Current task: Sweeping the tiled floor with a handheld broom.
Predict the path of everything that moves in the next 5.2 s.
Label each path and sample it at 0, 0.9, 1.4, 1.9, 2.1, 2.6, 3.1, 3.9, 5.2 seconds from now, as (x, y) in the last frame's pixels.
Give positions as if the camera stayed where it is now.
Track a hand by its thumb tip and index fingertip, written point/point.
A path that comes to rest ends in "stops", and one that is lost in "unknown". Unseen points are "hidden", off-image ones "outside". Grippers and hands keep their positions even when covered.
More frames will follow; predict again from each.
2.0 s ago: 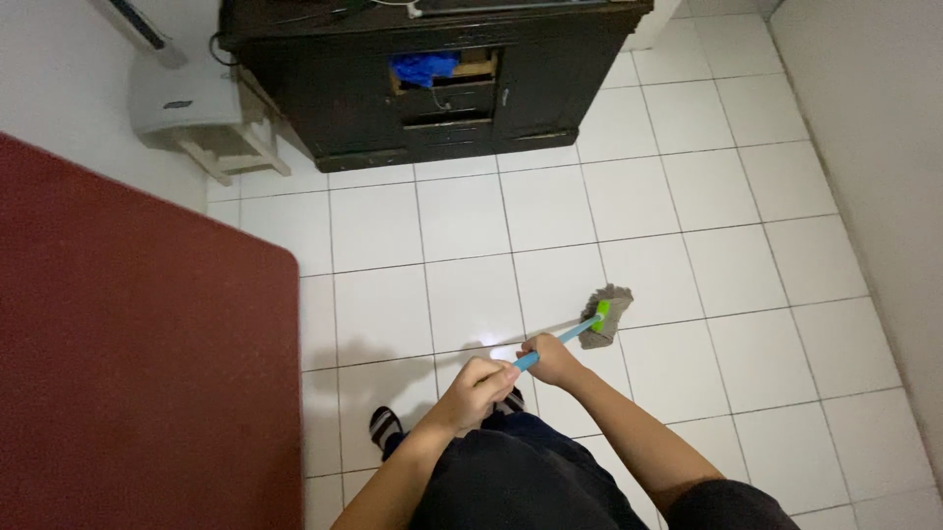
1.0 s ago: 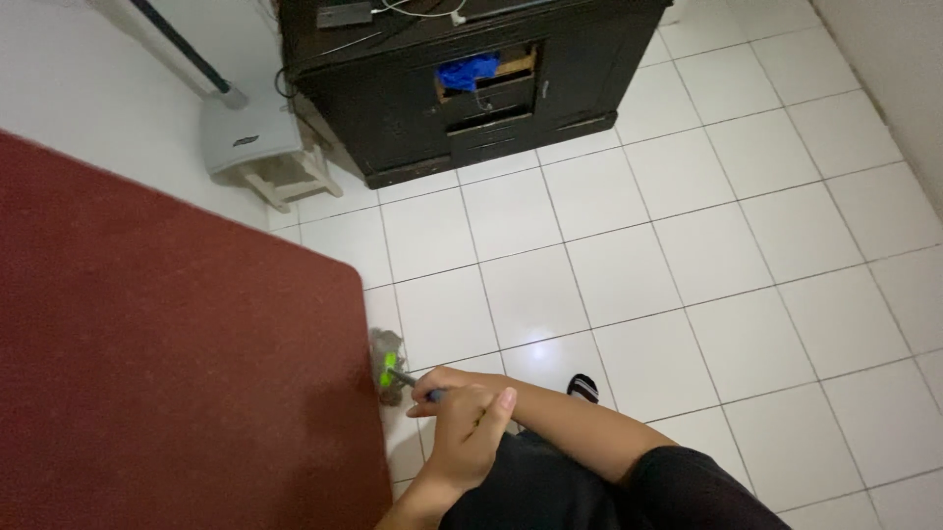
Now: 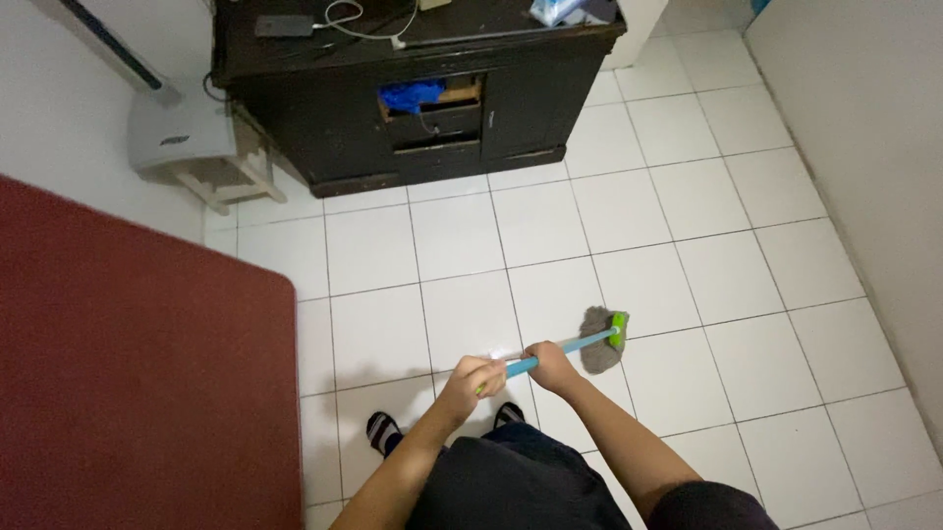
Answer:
blue-handled mop with gray head: (594, 339) (248, 357) (352, 323) (559, 278) (572, 269) (425, 275) (219, 279) (492, 211) (239, 227)
left hand: (499, 362)/(480, 391) (230, 399)/(238, 422) (356, 351)/(359, 377) (505, 265)/(499, 305) (490, 260)/(482, 299) (323, 265)/(317, 309) (264, 286)/(255, 320) (455, 207)/(457, 253) (241, 223)/(235, 261)
right hand: (524, 362)/(526, 364) (271, 409)/(276, 404) (373, 377)/(379, 367) (516, 310)/(517, 314) (522, 300)/(522, 298) (379, 318)/(387, 320) (235, 331)/(259, 328) (468, 265)/(472, 267) (244, 288)/(260, 292)

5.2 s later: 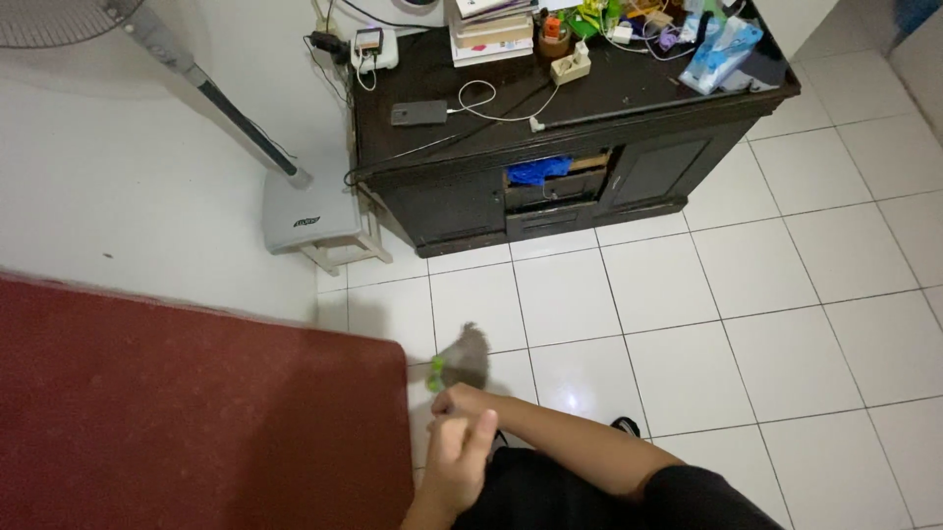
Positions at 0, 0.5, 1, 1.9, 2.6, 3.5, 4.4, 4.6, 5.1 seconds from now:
blue-handled mop with gray head: (442, 377) (523, 356) (740, 326) (528, 322) (436, 309) (736, 288) (398, 256) (386, 263) (555, 244)
left hand: (487, 415)/(478, 455) (614, 408)/(597, 418) (716, 346)/(697, 370) (494, 337)/(482, 374) (506, 318)/(503, 343) (648, 301)/(638, 314) (406, 279)/(403, 300) (458, 282)/(452, 282) (611, 260)/(608, 265)
right hand: (429, 426)/(442, 428) (529, 406)/(538, 403) (676, 359)/(688, 365) (487, 368)/(483, 351) (439, 357)/(468, 352) (652, 313)/(667, 321) (401, 312)/(391, 301) (398, 309)/(413, 308) (558, 295)/(564, 297)

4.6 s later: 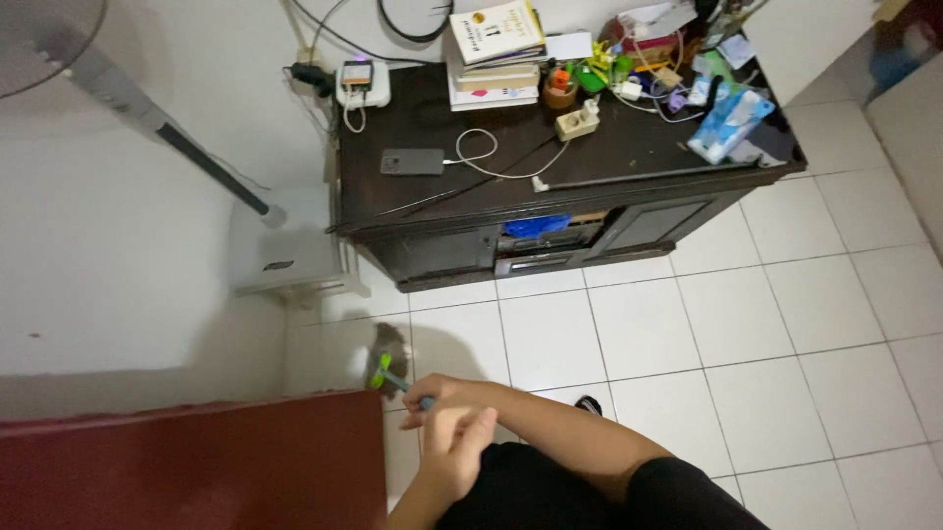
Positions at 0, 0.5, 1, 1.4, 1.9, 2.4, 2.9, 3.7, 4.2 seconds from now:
blue-handled mop with gray head: (393, 378) (582, 346) (772, 317) (685, 307) (466, 323) (425, 349) (611, 332) (738, 342) (533, 415)
left hand: (487, 422)/(478, 418) (660, 394)/(656, 396) (668, 328)/(697, 379) (594, 334)/(613, 380) (376, 419)/(416, 455) (486, 412)/(470, 434) (707, 416)/(661, 433) (680, 394)/(669, 426) (556, 491)/outside
right hand: (405, 424)/(422, 418) (579, 392)/(586, 394) (688, 357)/(704, 360) (611, 348)/(630, 351) (420, 397)/(441, 395) (417, 396)/(425, 391) (575, 382)/(589, 389) (647, 376)/(666, 384) (495, 468)/(499, 460)

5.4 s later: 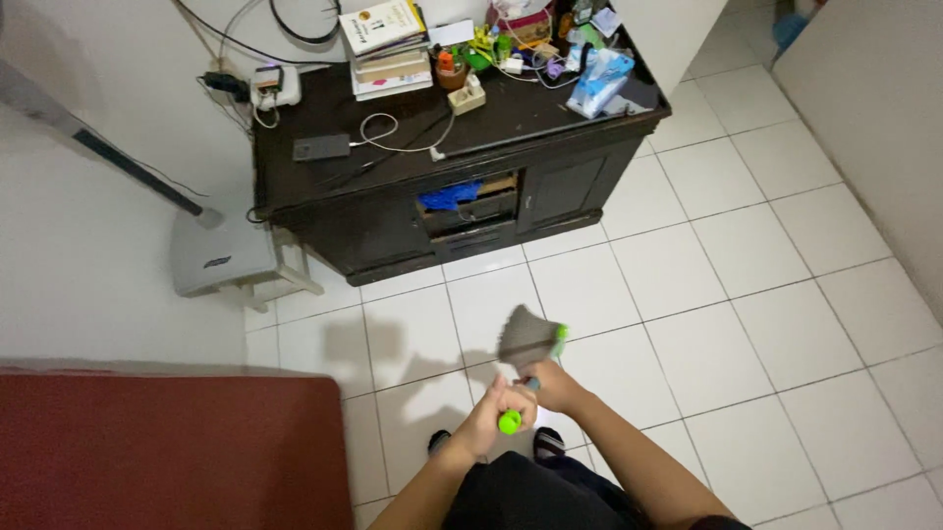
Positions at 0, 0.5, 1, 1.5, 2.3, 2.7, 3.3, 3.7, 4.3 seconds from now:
blue-handled mop with gray head: (548, 347) (647, 366) (482, 411) (312, 509) (527, 458) (675, 422) (552, 478) outside outside
left hand: (493, 375)/(515, 427) (541, 375)/(550, 419) (371, 474)/(412, 518) outside outside (640, 493)/(623, 503) outside outside outside
right hand: (515, 393)/(518, 388) (572, 393)/(586, 395) (447, 455)/(454, 454) outside (519, 496)/(529, 494) (610, 443)/(619, 446) (499, 512)/(509, 506) outside outside

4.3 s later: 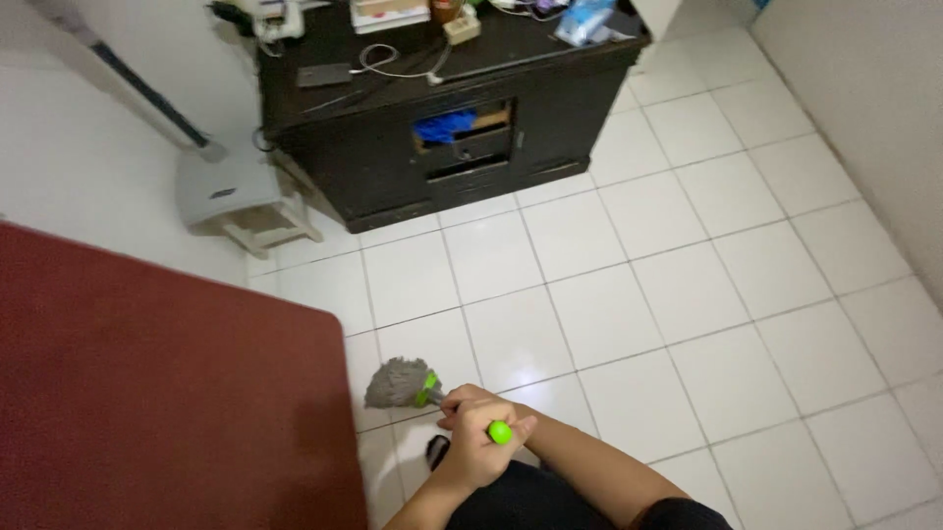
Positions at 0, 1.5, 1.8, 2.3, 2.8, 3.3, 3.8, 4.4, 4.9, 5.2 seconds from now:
blue-handled mop with gray head: (433, 393) (468, 455) (371, 506) (527, 453) (711, 358) (630, 353) (398, 394) (424, 385) (636, 311) (673, 314)
left hand: (532, 420)/(502, 437) outside outside (655, 516)/(615, 528) (723, 419)/(689, 431) (587, 397)/(564, 413) (413, 440)/(395, 478) (507, 406)/(476, 432) (656, 365)/(618, 370) (647, 360)/(614, 364)
right hand: (441, 428)/(454, 420) (442, 501)/(455, 484) outside/(394, 518) (524, 496)/(551, 479) (640, 400)/(645, 396) (565, 386)/(578, 387) (391, 445)/(400, 436) (427, 416)/(452, 414) (597, 358)/(590, 353) (613, 342)/(625, 353)

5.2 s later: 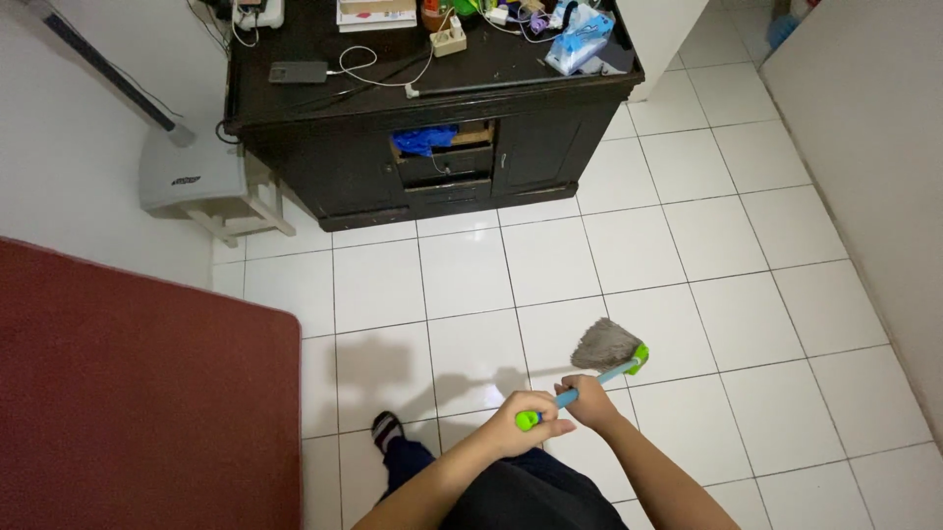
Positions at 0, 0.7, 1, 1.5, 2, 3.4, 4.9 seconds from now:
blue-handled mop with gray head: (614, 371) (363, 348) (237, 358) (345, 335) (577, 294) (245, 276) (569, 264)
left hand: (570, 430)/(537, 428) (352, 386)/(321, 411) (321, 396)/(280, 415) (422, 379)/(395, 385) (585, 359)/(544, 353) (302, 286)/(269, 311) (511, 275)/(489, 276)
right hand: (557, 387)/(568, 399) (357, 391)/(364, 390) (272, 403)/(276, 390) (358, 372)/(369, 363) (545, 349)/(558, 350) (264, 332)/(259, 330) (525, 295)/(530, 296)

